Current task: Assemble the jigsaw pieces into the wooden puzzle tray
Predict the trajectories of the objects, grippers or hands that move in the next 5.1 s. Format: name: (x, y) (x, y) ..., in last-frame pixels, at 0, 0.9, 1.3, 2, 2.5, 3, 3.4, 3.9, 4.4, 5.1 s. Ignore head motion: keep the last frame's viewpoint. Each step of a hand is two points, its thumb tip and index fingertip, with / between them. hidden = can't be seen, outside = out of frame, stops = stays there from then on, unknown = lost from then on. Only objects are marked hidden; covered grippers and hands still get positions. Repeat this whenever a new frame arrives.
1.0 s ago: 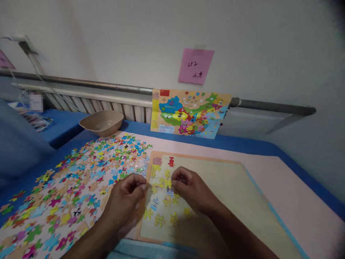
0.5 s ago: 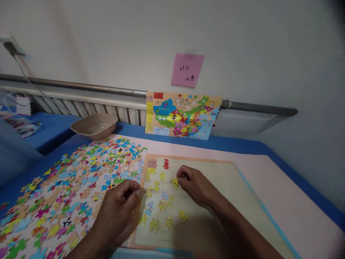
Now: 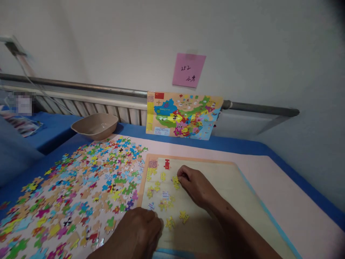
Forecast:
yellow jigsaw piece: (184, 217) (184, 217) (184, 217) (178, 189) (178, 197) (168, 198) (158, 198) (154, 197) (153, 195) (152, 195)
left hand: (158, 225)/(157, 236) (159, 223)/(165, 231) (177, 223)/(177, 224) (176, 230)/(180, 223) (177, 231)/(180, 224) (166, 214)/(175, 213) (155, 202)/(159, 194) (152, 196)/(153, 193) (149, 195)/(148, 192) (147, 195)/(146, 194)
right hand: (181, 177)/(180, 180) (180, 176)/(179, 179) (180, 177)/(179, 179) (184, 187)/(182, 187) (186, 196)/(183, 198) (175, 195)/(174, 198) (161, 202)/(159, 194) (158, 198)/(158, 193) (158, 199)/(158, 195) (159, 199)/(157, 197)

